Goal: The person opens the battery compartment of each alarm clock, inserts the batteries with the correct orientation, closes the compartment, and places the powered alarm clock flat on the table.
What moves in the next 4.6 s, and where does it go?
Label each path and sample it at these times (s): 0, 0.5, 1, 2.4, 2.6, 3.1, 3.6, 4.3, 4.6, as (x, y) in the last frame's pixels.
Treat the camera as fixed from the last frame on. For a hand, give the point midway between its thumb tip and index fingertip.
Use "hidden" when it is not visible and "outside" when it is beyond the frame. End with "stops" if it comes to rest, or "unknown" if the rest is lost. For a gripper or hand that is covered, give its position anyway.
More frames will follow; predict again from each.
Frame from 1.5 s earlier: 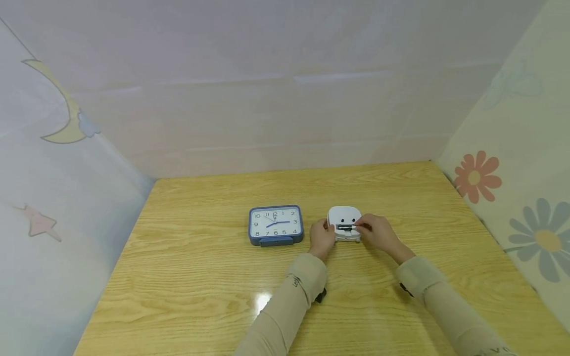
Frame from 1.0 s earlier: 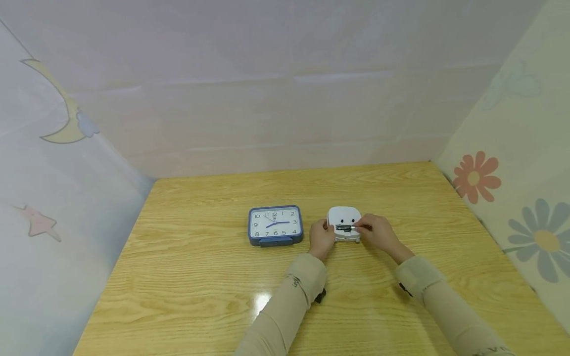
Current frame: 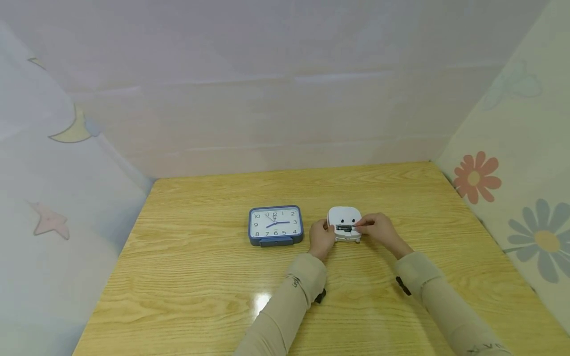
right hand: (362, 229) (361, 229) (361, 229) (364, 225) (364, 225) (366, 225) (373, 224) (389, 224) (394, 226)

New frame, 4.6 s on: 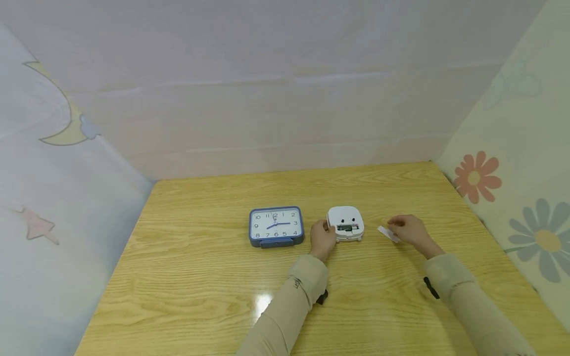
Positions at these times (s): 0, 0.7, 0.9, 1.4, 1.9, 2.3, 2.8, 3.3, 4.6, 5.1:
white battery cover: (387, 233) (384, 231) (385, 230) (384, 226) (386, 227) (384, 225) (384, 224) (374, 223) (356, 227) (348, 227)
right hand: (395, 226) (398, 233) (399, 232) (398, 226) (394, 226) (391, 225) (387, 223) (379, 224) (359, 230) (355, 230)

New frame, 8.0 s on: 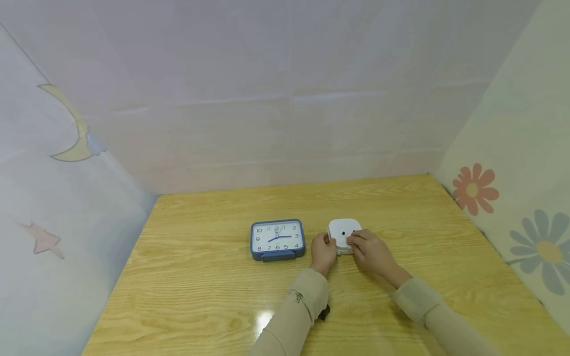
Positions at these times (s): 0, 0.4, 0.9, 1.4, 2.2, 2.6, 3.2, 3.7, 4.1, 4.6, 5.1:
left hand: (338, 238) (338, 237) (338, 237) (338, 237) (338, 237) (340, 237) (347, 235) (350, 232) (352, 234) (349, 232) (345, 226)
right hand: (356, 244) (364, 235) (371, 227) (366, 228) (369, 227) (370, 222) (369, 219) (368, 219) (361, 222) (357, 224) (357, 223)

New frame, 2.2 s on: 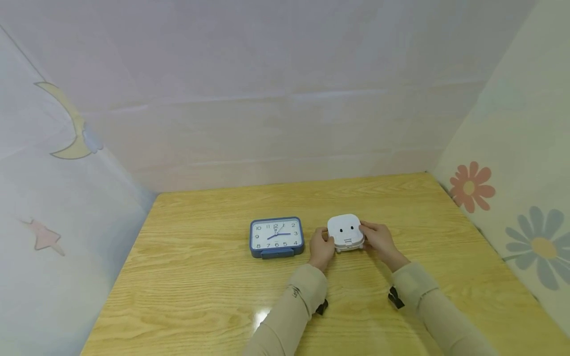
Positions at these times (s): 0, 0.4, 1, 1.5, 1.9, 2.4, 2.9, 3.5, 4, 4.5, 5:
left hand: (337, 234) (339, 235) (345, 232) (348, 230) (351, 232) (347, 230) (344, 224) (343, 222) (344, 223) (342, 223) (336, 223)
right hand: (368, 225) (368, 220) (368, 217) (366, 217) (360, 220) (356, 222) (355, 220) (353, 219) (353, 218) (353, 215) (359, 218)

